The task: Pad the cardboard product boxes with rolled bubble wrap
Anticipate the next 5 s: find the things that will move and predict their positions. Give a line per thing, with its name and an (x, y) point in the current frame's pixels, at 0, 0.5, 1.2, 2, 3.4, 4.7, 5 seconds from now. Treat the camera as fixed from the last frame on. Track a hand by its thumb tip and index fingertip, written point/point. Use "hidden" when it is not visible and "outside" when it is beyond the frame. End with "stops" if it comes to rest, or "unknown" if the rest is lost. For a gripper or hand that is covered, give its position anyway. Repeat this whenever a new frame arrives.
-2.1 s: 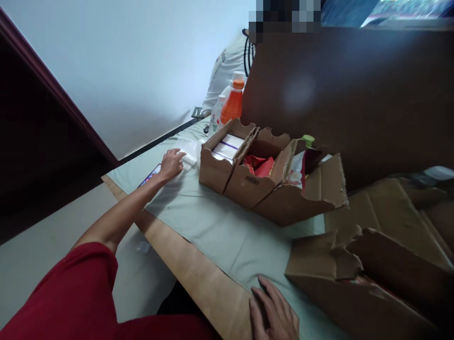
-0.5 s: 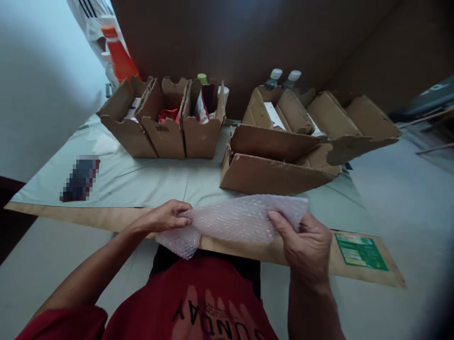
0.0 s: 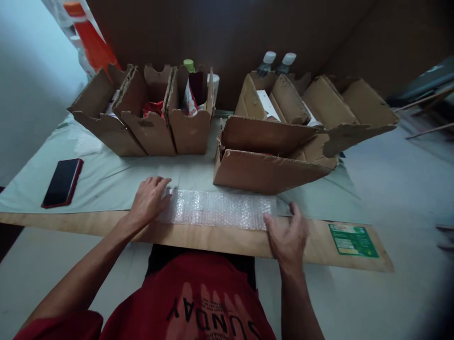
long bubble wrap strip: (217, 209) (217, 209) (218, 210) (189, 212) (189, 198) (196, 228) (193, 223)
left hand: (167, 192)/(171, 182) (184, 208)/(190, 206) (167, 205)/(165, 206) (166, 226)/(182, 206) (179, 221)/(180, 205) (190, 233)/(192, 219) (193, 224)/(190, 218)
right hand: (269, 212)/(291, 203) (212, 216)/(208, 206) (263, 210)/(266, 212) (203, 259)/(191, 254) (198, 225)/(192, 218) (202, 230)/(204, 209) (204, 238)/(201, 223)

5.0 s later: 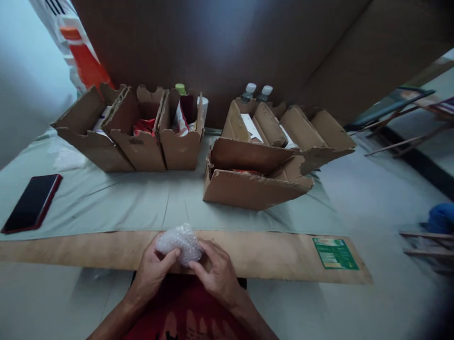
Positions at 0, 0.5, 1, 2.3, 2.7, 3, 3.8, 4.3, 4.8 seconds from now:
long bubble wrap strip: (180, 244) (283, 226) (290, 153) (228, 163) (228, 163) (180, 176) (189, 188) (183, 190) (204, 176)
cardboard box with cracker bag: (254, 177) (254, 177) (260, 178) (257, 176) (255, 178) (208, 186) (224, 191) (203, 178) (218, 164)
left hand: (181, 246)/(177, 238) (203, 202)/(205, 171) (216, 189)/(228, 187) (208, 193)/(195, 160) (230, 199)/(215, 172) (191, 216)/(176, 192) (196, 238)/(177, 201) (197, 262)/(182, 222) (230, 250)/(222, 205)
right hand: (192, 260)/(189, 244) (308, 239)/(308, 219) (293, 154)/(301, 164) (325, 193)/(329, 173) (271, 203)/(272, 194) (246, 217)/(247, 201) (252, 209)/(253, 191) (232, 176)/(236, 158) (241, 174)/(226, 171)

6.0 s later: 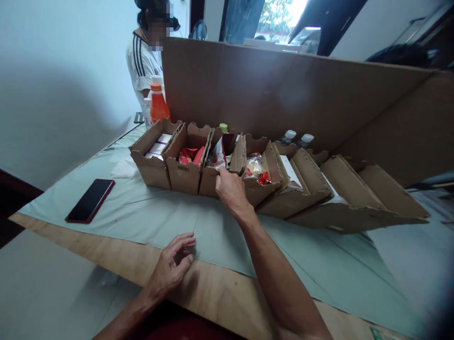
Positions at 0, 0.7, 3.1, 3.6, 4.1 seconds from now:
bubble wrap strip: hidden hidden (127, 166) (124, 155) (147, 238)
cardboard box with white and maroon pouch: (221, 164) (263, 278) (281, 223) stops
left hand: (192, 254)/(197, 244) (195, 265)/(190, 229) (216, 245)/(215, 216) (129, 166)/(130, 160) (173, 259)/(177, 257)
right hand: (219, 178)/(216, 172) outside/(343, 303) unknown

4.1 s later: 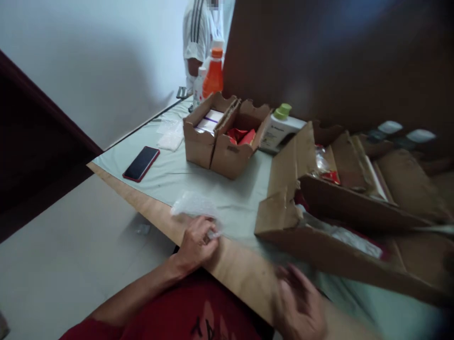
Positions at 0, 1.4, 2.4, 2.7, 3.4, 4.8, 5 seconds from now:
bubble wrap strip: (195, 210) (276, 279) (266, 289) (235, 258) (233, 233) (228, 256) (238, 267)
left hand: (211, 235)/(216, 234) (229, 251)/(236, 238) (221, 244)/(222, 247) (227, 209)/(237, 199) (214, 242)/(220, 225) (226, 260)/(222, 250) (231, 274)/(225, 265)

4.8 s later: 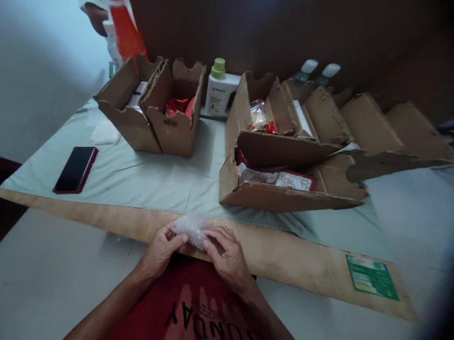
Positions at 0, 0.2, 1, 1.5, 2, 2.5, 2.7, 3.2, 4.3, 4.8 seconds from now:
bubble wrap strip: (191, 231) (201, 237) (265, 157) (257, 164) (263, 171) (225, 180) (232, 151) (203, 161) (184, 174) (199, 150)
cardboard box with white and maroon pouch: (287, 178) (287, 178) (287, 178) (287, 178) (287, 178) (242, 196) (255, 167) (222, 175) (192, 167) (209, 145)
left hand: (190, 236)/(189, 227) (198, 246)/(194, 239) (214, 205)/(218, 202) (215, 204)/(218, 202) (228, 205)/(217, 169) (214, 220)/(202, 200) (224, 204)/(206, 175) (197, 206)/(179, 180) (200, 250)/(192, 218) (221, 217)/(214, 186)
right hand: (206, 240)/(202, 233) (213, 249)/(219, 219) (285, 154)/(285, 158) (264, 165)/(278, 171) (366, 206)/(370, 188) (269, 223)/(267, 209) (274, 210)/(274, 197) (244, 199)/(247, 182) (231, 166)/(229, 145) (261, 142)/(256, 133)

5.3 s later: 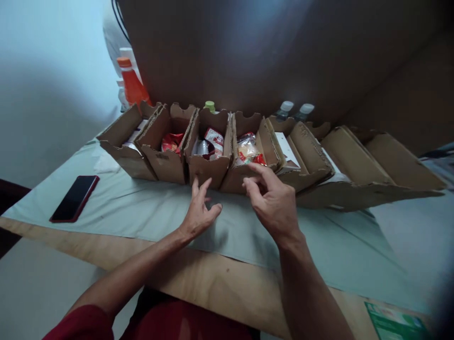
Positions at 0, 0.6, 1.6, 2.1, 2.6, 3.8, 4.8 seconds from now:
bubble wrap sheet: hidden hidden (106, 158) (106, 158) (106, 158) (106, 202) (213, 296)
cardboard box with red packets: (169, 144) (166, 154) (245, 205) (255, 198) stops
left hand: (219, 205)/(214, 180) (143, 234)/(142, 220) (205, 222)/(203, 202) (168, 242)/(175, 230) (145, 232)/(152, 227) (95, 230)/(134, 217) (191, 317)/(198, 272)
right hand: (246, 179)/(244, 163) (168, 178)/(165, 180) (318, 236)/(293, 212) (215, 260)/(211, 257) (108, 178)/(107, 178) (137, 220)/(125, 201) (241, 273)/(244, 264)

